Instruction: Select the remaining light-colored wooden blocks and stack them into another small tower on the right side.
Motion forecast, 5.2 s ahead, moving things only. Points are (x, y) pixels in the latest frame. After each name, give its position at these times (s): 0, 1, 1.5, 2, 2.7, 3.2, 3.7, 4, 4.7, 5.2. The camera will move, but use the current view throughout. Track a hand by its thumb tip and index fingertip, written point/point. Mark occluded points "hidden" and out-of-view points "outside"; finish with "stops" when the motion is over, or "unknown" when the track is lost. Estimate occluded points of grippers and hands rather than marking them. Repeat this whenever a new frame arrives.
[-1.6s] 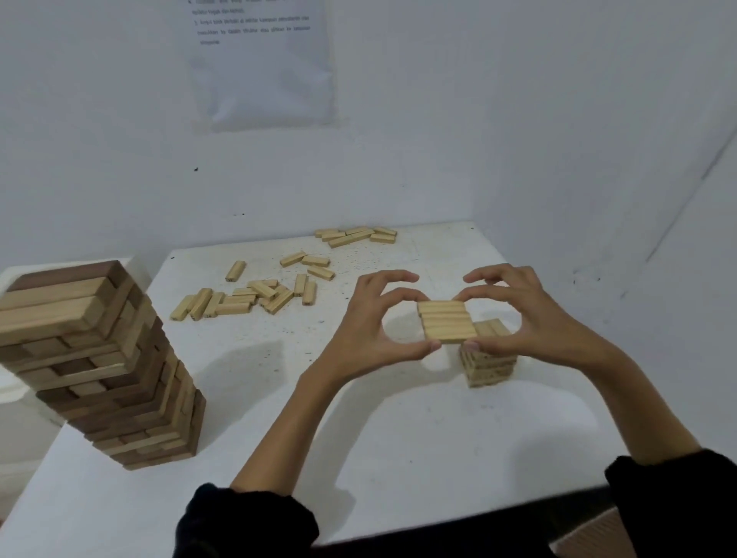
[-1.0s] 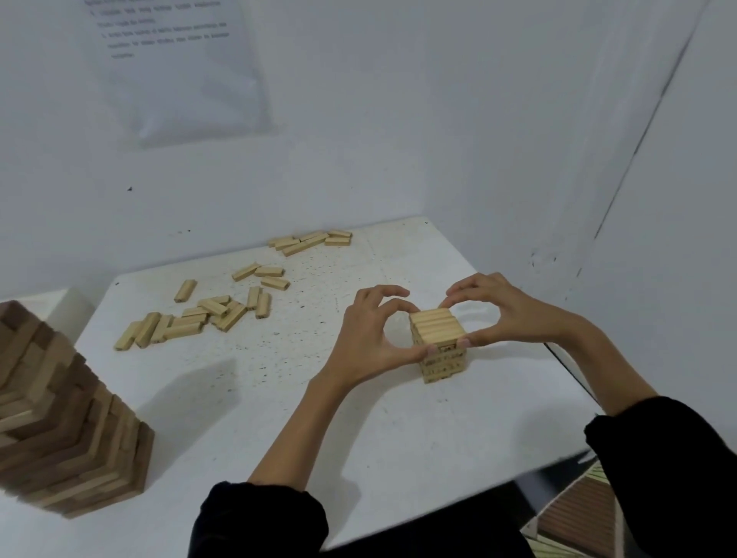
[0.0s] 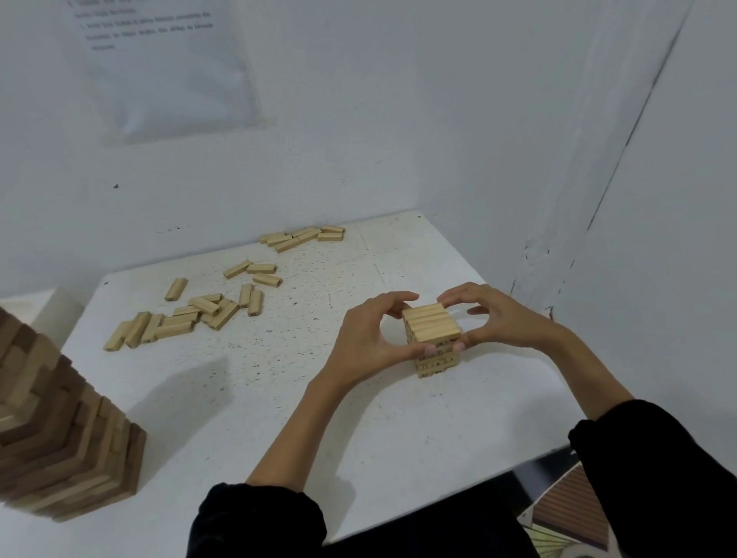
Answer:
light wooden block: (330, 236) (330, 236) (330, 236) (330, 236) (330, 236) (336, 236) (339, 245) (343, 239) (340, 239) (371, 236)
light wooden block: hidden hidden hidden hidden (313, 233) (314, 232) (313, 238) (314, 236) (318, 243) (318, 282)
light wooden block: hidden hidden hidden hidden hidden (308, 227) (308, 227) (308, 227) (314, 233) (313, 271)
left hand: (437, 348)/(420, 297) (379, 299)/(407, 296) (384, 301)/(417, 290) (321, 249)/(330, 247) (312, 252)/(312, 235) (315, 239)/(309, 240) (315, 244)/(310, 240) (308, 240)/(312, 237) (324, 250)/(321, 237) (328, 281)/(323, 274)
right hand: (451, 351)/(431, 310) (469, 280)/(427, 287) (468, 274)/(432, 282) (380, 227)/(366, 233) (331, 243)/(328, 231) (341, 235)/(334, 230) (342, 244)/(339, 240) (344, 239)/(343, 235) (342, 240)/(341, 234) (375, 235)/(372, 226)

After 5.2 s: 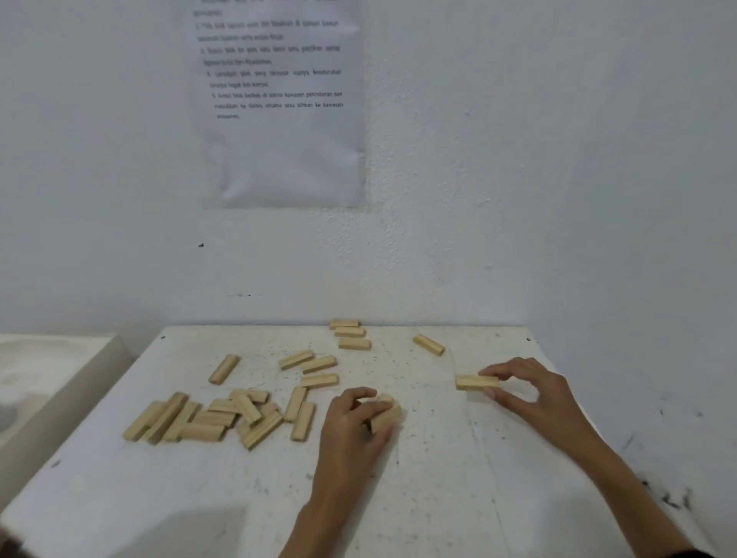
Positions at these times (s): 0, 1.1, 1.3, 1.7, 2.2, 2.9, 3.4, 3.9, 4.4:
light wooden block: (476, 382) outside outside outside outside outside outside outside outside
light wooden block: (387, 416) outside outside outside outside outside outside outside outside
light wooden block: (383, 400) (313, 555) outside outside outside outside outside outside outside
left hand: (400, 420)/(395, 406) outside/(322, 546) outside outside/(316, 556) outside outside outside outside/(498, 494) outside/(572, 514)
right hand: (484, 388)/(478, 366) outside outside outside outside outside outside outside/(496, 537) outside/(567, 553)

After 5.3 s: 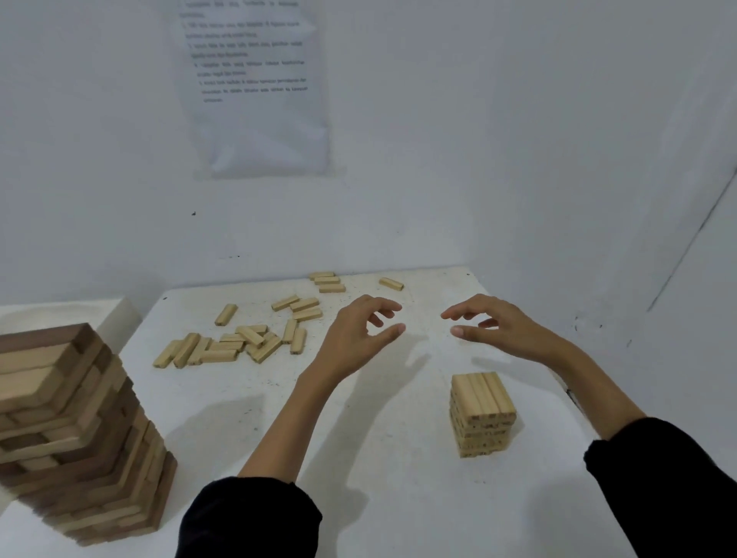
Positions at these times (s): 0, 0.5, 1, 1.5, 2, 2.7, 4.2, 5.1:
light wooden block: (391, 283) (391, 283) (388, 288) (397, 294) (369, 314) (343, 429) (324, 423) (321, 426)
light wooden block: (332, 289) (332, 289) (339, 286) (338, 294) (332, 313) (314, 396) (323, 411) (320, 413)
light wooden block: (327, 281) (327, 281) (331, 278) (331, 282) (323, 309) (302, 387) (323, 400) (319, 400)
left hand: (405, 324)/(403, 308) (334, 290)/(330, 266) (339, 282)/(341, 279) (334, 294)/(341, 292) (334, 315)/(338, 303) (314, 400)/(316, 367) (319, 436)/(315, 378) (321, 458)/(302, 380)
right hand: (452, 329)/(441, 316) (395, 290)/(394, 269) (391, 295)/(385, 294) (401, 300)/(394, 300) (376, 308)/(362, 312) (350, 432)/(343, 404) (321, 443)/(336, 375) (330, 459)/(348, 384)

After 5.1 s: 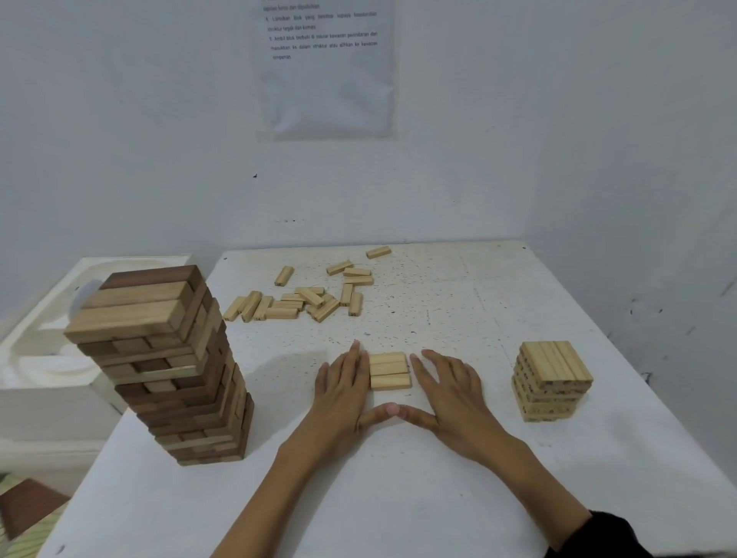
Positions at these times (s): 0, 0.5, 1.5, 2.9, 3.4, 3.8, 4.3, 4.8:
light wooden block: (390, 382) (389, 383) (390, 389) (544, 343) (560, 368) stops
light wooden block: (389, 369) (387, 372) (387, 376) (539, 330) (554, 354) stops
light wooden block: (387, 358) (384, 361) (386, 364) (534, 317) (548, 342) stops
left hand: (396, 410)/(365, 340) (382, 392)/(380, 353) (385, 408)/(369, 342) (535, 358)/(525, 314) (570, 391)/(540, 336) (564, 327)/(524, 314) (574, 335)/(564, 325) (483, 280)/(475, 264)
right hand: (406, 411)/(409, 347) (395, 391)/(393, 352) (400, 408)/(404, 345) (562, 356)/(548, 312) (577, 379)/(557, 330) (618, 327)/(566, 317) (605, 332)/(553, 321) (570, 260)/(545, 260)

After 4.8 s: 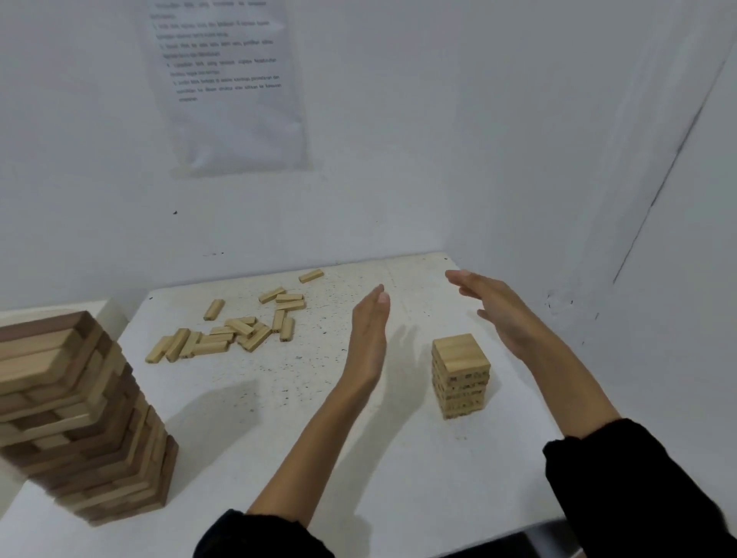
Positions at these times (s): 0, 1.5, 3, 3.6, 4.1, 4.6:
light wooden block: (287, 329) (283, 329) (364, 404) (355, 406) stops
light wooden block: (279, 320) (279, 320) (279, 320) (347, 409) stops
light wooden block: hidden (245, 334) (316, 404) (329, 414) stops
left hand: (385, 293)/(383, 280) (246, 341)/(248, 335) (320, 428)/(324, 381) (327, 442)/(332, 385) (337, 437)/(332, 392) (336, 438)/(333, 396)
right hand: (458, 268)/(443, 270) (277, 334)/(273, 326) (347, 417)/(355, 376) (348, 426)/(347, 377) (344, 432)/(341, 386) (343, 434)/(335, 395)

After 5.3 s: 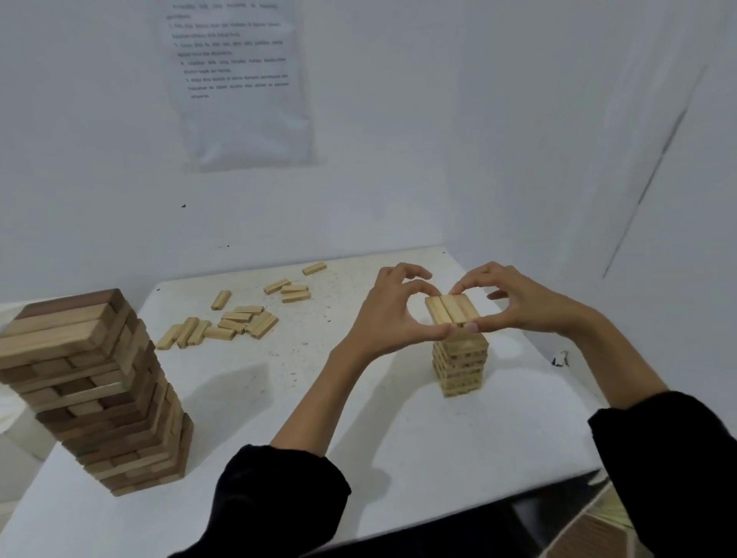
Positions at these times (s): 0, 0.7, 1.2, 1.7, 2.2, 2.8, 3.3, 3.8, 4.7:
light wooden block: (466, 307) (471, 327) (477, 330) stops
light wooden block: (453, 309) (460, 328) (463, 333) stops
light wooden block: (438, 311) (447, 329) stops
light wooden block: (265, 327) (265, 327) (265, 327) (265, 327) (265, 327) (271, 330) (311, 354) (346, 370) (348, 385)
light wooden block: (258, 322) (258, 322) (258, 322) (258, 322) (258, 322) (261, 327) (294, 359) (328, 377) (338, 379)
light wooden block: (219, 334) (219, 334) (219, 334) (219, 334) hidden hidden (252, 349) (298, 372) (326, 373)
left hand: (454, 327)/(442, 297) (467, 344)/(449, 314) (457, 327)/(441, 291) (301, 299)/(294, 288) (226, 331)/(219, 316) (231, 332)/(216, 325) (276, 353)/(256, 335) (308, 391)/(302, 353) (348, 395)/(340, 340)
right hand: (463, 327)/(447, 294) (469, 343)/(452, 309) (473, 315)/(456, 286) (345, 293)/(352, 271) (248, 330)/(275, 293) (256, 339)/(265, 322) (296, 364)/(292, 347) (328, 388)/(328, 348) (361, 394)/(361, 343)

